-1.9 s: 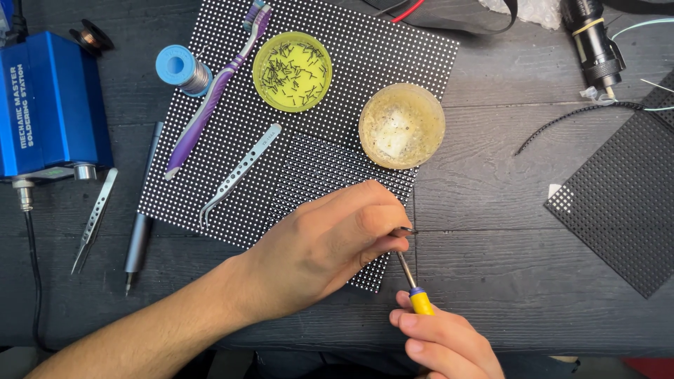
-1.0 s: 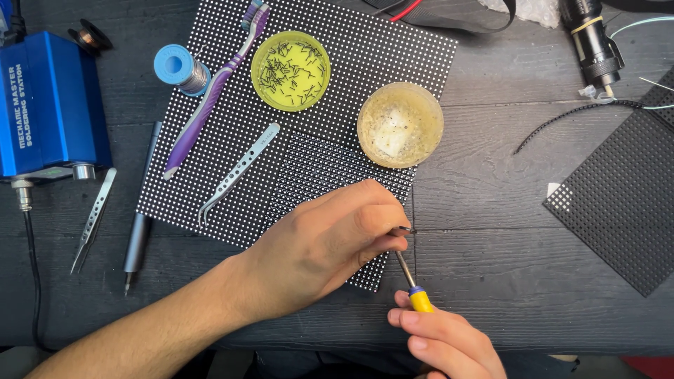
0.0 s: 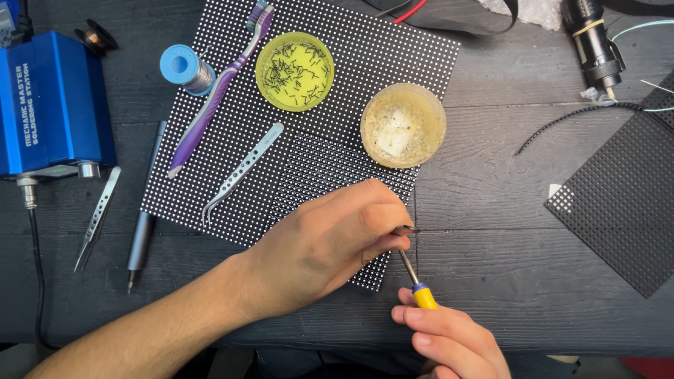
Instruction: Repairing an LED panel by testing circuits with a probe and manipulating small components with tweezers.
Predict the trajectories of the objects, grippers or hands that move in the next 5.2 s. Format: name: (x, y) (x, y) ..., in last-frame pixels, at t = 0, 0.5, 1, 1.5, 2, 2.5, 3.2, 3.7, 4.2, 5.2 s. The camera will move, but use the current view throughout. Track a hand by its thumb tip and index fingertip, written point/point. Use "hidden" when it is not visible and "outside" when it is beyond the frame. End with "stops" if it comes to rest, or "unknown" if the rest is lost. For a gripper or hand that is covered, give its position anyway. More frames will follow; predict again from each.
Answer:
soldering iron with yellow and blue handle: (427, 301) (443, 305) (452, 307) (436, 327) outside outside (356, 294) (371, 289) (376, 288) (378, 286)
dark ESD tweezers: (403, 231) (405, 230) (393, 210) (375, 303) outside outside (506, 212) (485, 248) (479, 252) (478, 252)
left hand: (403, 240)/(409, 228) (405, 240)/(411, 229) (396, 232)/(391, 223) (407, 278)/(409, 279) outside outside (362, 294)/(377, 300) (383, 295)/(392, 291) (387, 293)/(397, 290) (391, 291)/(401, 286)
right hand: (453, 375)/(424, 345) outside/(441, 350) outside/(452, 352) outside/(458, 341) outside/(480, 361) outside (453, 217)/(437, 197) (438, 245)/(428, 231) (431, 247)/(424, 227) (431, 245)/(423, 228)

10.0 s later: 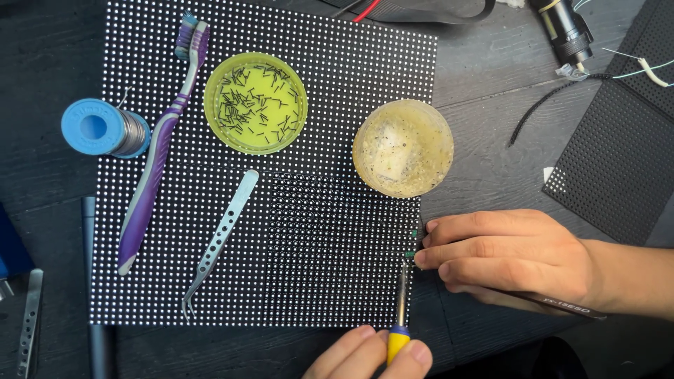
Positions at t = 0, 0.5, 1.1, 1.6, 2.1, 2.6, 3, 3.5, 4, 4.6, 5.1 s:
soldering iron with yellow and blue handle: (397, 347) (388, 348) outside outside outside outside hidden hidden outside hidden hidden
dark ESD tweezers: (518, 294) (549, 269) (571, 348) outside outside (518, 158) (514, 134) (497, 149) (500, 160) (526, 195) (512, 182)
left hand: (413, 345)/(421, 343) (403, 351)/(414, 345) outside outside outside outside unknown
right hand: (455, 287)/(446, 270) (481, 276)/(471, 258) (527, 323)/(512, 307) outside/(494, 343) outside/(479, 341) (514, 189)/(523, 170) (529, 173)/(530, 138) (523, 188)/(524, 157) (528, 194)/(528, 170) (532, 235)/(547, 220) outside

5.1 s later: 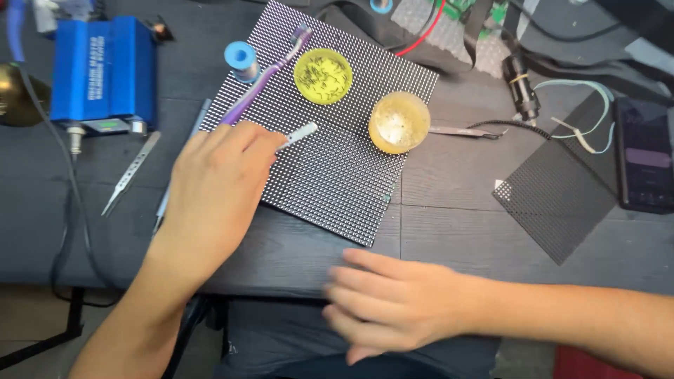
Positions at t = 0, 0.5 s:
curved silver tweezers with holes: (280, 144) (371, 151)
left hand: (269, 157)/(283, 142) (386, 156)/(387, 146)
right hand: (345, 367)/(331, 313) (342, 283)/(309, 269)

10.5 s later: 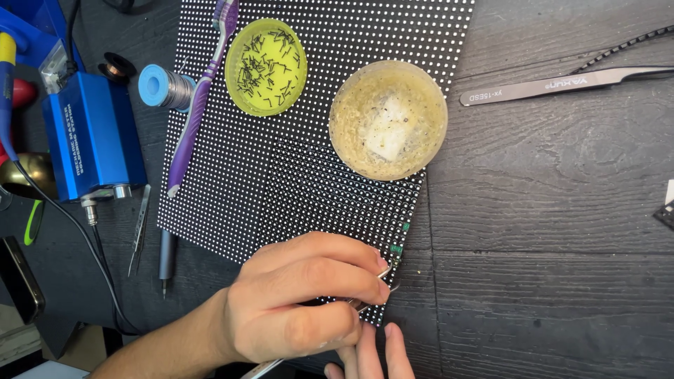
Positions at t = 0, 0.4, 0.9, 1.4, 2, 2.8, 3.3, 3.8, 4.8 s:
right hand: (364, 364)/(358, 324) (367, 363)/(355, 325) (364, 365)/(357, 326) (367, 363)/(356, 326) (370, 364)/(358, 327) (373, 363)/(359, 327) (385, 360)/(367, 322) stops

